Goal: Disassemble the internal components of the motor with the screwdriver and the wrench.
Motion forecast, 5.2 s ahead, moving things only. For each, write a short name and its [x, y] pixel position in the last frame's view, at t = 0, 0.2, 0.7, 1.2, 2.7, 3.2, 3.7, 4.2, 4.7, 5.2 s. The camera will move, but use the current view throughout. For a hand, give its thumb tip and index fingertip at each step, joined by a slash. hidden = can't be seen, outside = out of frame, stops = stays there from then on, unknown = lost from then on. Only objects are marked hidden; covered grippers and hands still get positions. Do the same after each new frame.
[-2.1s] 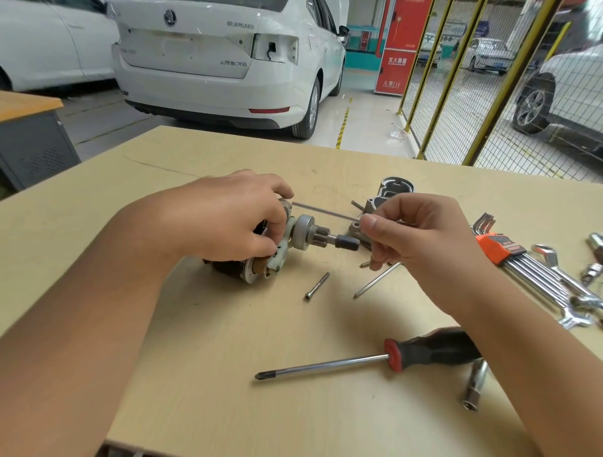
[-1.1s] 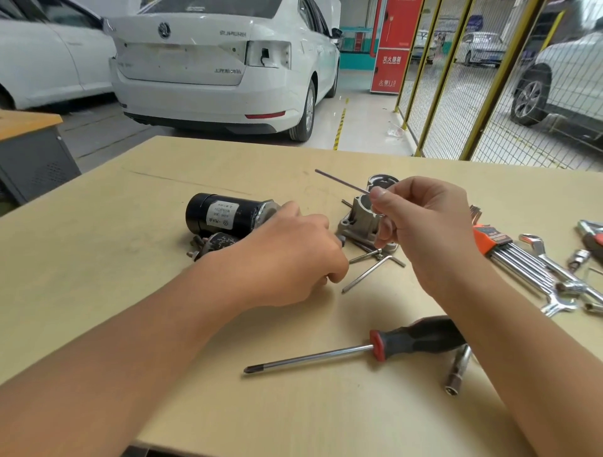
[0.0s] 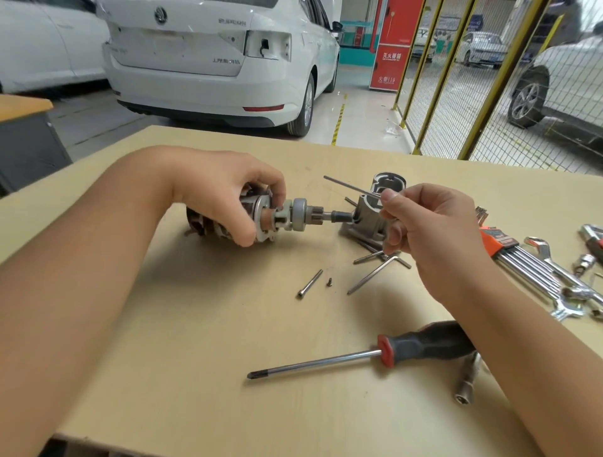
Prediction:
small silver hex key: [365, 191] [362, 194] [358, 196] [358, 197] [335, 214] [336, 214] [345, 231] [336, 252] [332, 257] hidden
black cylindrical motor housing: [212, 222] [224, 220] [207, 221] [203, 221] [202, 250] [210, 254] [205, 252] [194, 250] [193, 251] [194, 255]
pinion drive and solenoid assembly: [273, 215] [273, 204] [264, 206] [254, 223] [261, 254] [261, 250] [258, 256] [250, 261] [251, 264] [242, 256]
white plastic fork lever: [282, 215] [284, 198] [274, 206] [261, 211] [279, 231] [278, 227] [279, 230] [277, 235] [279, 239] [273, 237]
copper solenoid plunger: [267, 220] [264, 217] [258, 211] [241, 200] [273, 206] [273, 202] [271, 210] [271, 214] [274, 216] [267, 215]
red and black screwdriver: [385, 351] [385, 351] [385, 351] [385, 351] [385, 351] [385, 351] [385, 351] [395, 359] [397, 367] [395, 366]
left hand: [246, 242]/[280, 212] [257, 207]/[273, 200] [240, 235]/[270, 199] [213, 220]/[258, 182] [256, 209]/[285, 190] [270, 209]/[289, 198] [272, 194]/[284, 194] [264, 203]/[289, 193] [255, 207]/[275, 189] [253, 198]/[265, 187]
right hand: [385, 191]/[384, 210] [384, 193]/[384, 210] [378, 195]/[380, 212] [378, 195]/[380, 213] [364, 198]/[367, 221] [366, 196]/[365, 217] [367, 209]/[368, 229] [353, 242]/[364, 253] [349, 240]/[362, 250] [237, 289]/[256, 195]

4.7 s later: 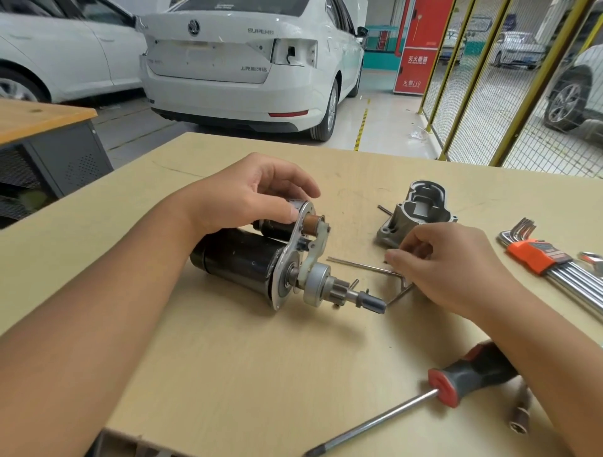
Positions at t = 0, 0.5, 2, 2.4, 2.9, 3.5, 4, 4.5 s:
small silver hex key: [367, 267] hidden hidden hidden [381, 271] stops
black cylindrical motor housing: [236, 258] [234, 262] [241, 263] [235, 259] [229, 256] [259, 251] stops
pinion drive and solenoid assembly: [292, 273] [291, 267] [288, 276] [285, 269] [283, 268] [298, 247] stops
white plastic fork lever: [317, 248] [315, 247] [322, 267] [308, 273] [359, 214] [361, 210] [347, 194] [337, 192]
copper solenoid plunger: [312, 225] [309, 224] [318, 230] [315, 226] [382, 173] [379, 182] [371, 196] [358, 200]
left hand: [294, 215]/[313, 197] [292, 207]/[304, 196] [318, 179]/[296, 213] [312, 177]/[274, 210] [309, 181]/[279, 212] [360, 216]/[353, 206] [338, 186]/[340, 192] [330, 180]/[333, 177]
right hand: [387, 250]/[400, 261] [280, 299]/[296, 204] [320, 235]/[335, 238] [310, 248]/[330, 230] [384, 177]/[378, 183] [378, 192]/[370, 184] [377, 191]/[359, 183] [367, 193]/[362, 193]

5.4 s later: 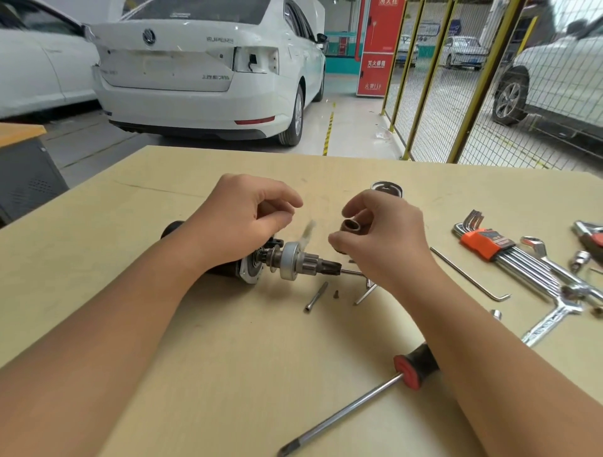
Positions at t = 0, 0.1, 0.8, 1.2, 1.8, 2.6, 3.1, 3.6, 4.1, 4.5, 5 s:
black cylindrical motor housing: [221, 267] [221, 267] [205, 257] [194, 262] [229, 258] [215, 263] [177, 222] [156, 222] [184, 249] [177, 264] [177, 264]
pinion drive and solenoid assembly: [266, 256] [266, 256] [265, 254] [264, 254] [264, 253] [264, 252] [272, 263] [267, 261] [246, 266] [239, 268] [241, 278]
copper solenoid plunger: [351, 228] [351, 230] [333, 239] hidden hidden hidden hidden hidden [315, 235] stops
red and black screwdriver: [406, 371] [406, 371] [406, 371] [406, 371] [390, 362] stops
left hand: [284, 215]/[299, 204] [284, 215]/[301, 206] [261, 210]/[270, 216] [235, 280]/[260, 239] [227, 283]/[257, 235] [245, 269]/[239, 219] [211, 253]/[199, 199] [175, 221]/[138, 170] [137, 260]/[188, 232] [258, 223]/[281, 237] [238, 247]/[272, 233]
right hand: [334, 235]/[341, 217] [334, 237]/[343, 216] [341, 238]/[336, 228] [308, 227]/[317, 227] [273, 273]/[299, 262] [288, 275]/[293, 253] [303, 286]/[302, 258] [281, 292]/[280, 253] [256, 301]/[267, 272] [269, 270]/[267, 253] [324, 243]/[324, 244]

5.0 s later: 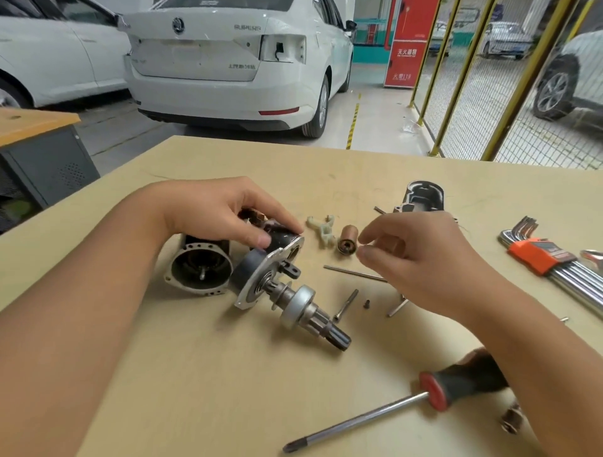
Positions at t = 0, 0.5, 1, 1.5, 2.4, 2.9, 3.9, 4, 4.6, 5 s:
small silver hex key: [363, 275] [363, 275] [363, 275] [363, 275] [363, 275] [363, 275] [370, 266] [377, 265] [376, 264] [367, 275]
pinion drive and solenoid assembly: [267, 280] [258, 278] [279, 277] [261, 282] [267, 285] [261, 284] [284, 291] [284, 292] [281, 296] [291, 293]
red and black screwdriver: [433, 391] [433, 391] [433, 391] [422, 382] stops
left hand: [265, 247]/[302, 233] [258, 247]/[304, 217] [287, 237]/[308, 203] [277, 244]/[305, 224] [275, 240]/[307, 224] [261, 248]/[295, 222] [306, 241]/[327, 238] [329, 251]/[330, 241] [326, 263]/[335, 243] [330, 247]/[341, 238]
right hand: [359, 248]/[359, 249] [348, 248]/[341, 245] [321, 235]/[310, 235] [300, 249]/[312, 241] [278, 237]/[307, 262] [369, 243]/[372, 235] [395, 262]/[398, 268] [399, 258]/[394, 260] [401, 271]/[403, 286] [391, 281]/[391, 297]

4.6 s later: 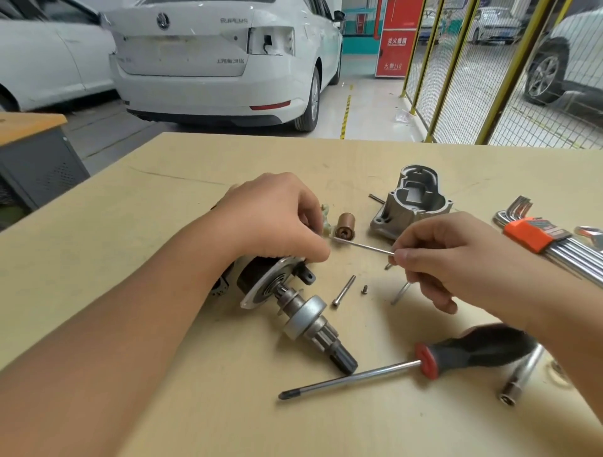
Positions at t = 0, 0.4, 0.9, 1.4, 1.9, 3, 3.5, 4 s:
small silver hex key: [373, 249] [364, 260] [358, 266] [361, 263] [360, 261] [348, 267] [359, 255] [356, 255]
pinion drive and solenoid assembly: [278, 285] [288, 282] [288, 285] [289, 284] [289, 282] [288, 281] stops
left hand: [322, 250]/[330, 230] [326, 234]/[336, 224] [326, 243]/[345, 237] [335, 239]/[347, 237] [332, 237]/[342, 238] [334, 223]/[343, 220] [333, 224]/[349, 218] [290, 240]/[332, 221]
right hand: [398, 255]/[400, 269] [388, 265]/[389, 281] [376, 273]/[380, 287] [378, 269]/[379, 281] [382, 270]/[382, 283] [370, 273]/[365, 282] [379, 259]/[380, 272] [380, 260]/[379, 273]

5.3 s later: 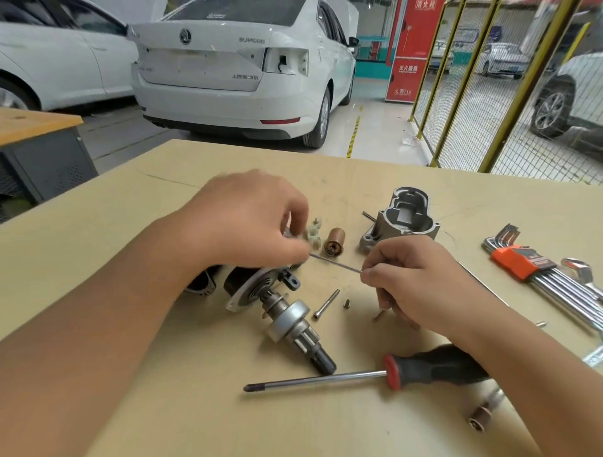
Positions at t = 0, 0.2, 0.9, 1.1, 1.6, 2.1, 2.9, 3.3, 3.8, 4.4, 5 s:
small silver hex key: [345, 266] [341, 269] [336, 278] [337, 276] [338, 271] [335, 267] [343, 270] [348, 267] [343, 274] [350, 266] [352, 261]
pinion drive and solenoid assembly: [264, 289] [265, 292] [266, 289] [266, 289] [266, 289] [267, 287] [285, 303] [284, 301] stops
left hand: [308, 242]/[299, 235] [301, 255]/[292, 245] [296, 248]/[288, 251] [297, 248]/[289, 252] [297, 242]/[293, 251] [301, 239]/[299, 241] [330, 259]/[340, 263] [328, 256]/[339, 259] [319, 258]/[330, 263] [325, 254]/[332, 255] [322, 253]/[324, 253]
right hand: [371, 274]/[368, 286] [367, 275]/[366, 289] [358, 282]/[358, 295] [361, 281]/[359, 294] [360, 278]/[361, 291] [358, 273]/[360, 286] [349, 263]/[363, 281] [356, 256]/[379, 300] [348, 274]/[379, 290] [353, 277]/[387, 281] [353, 279]/[370, 287]

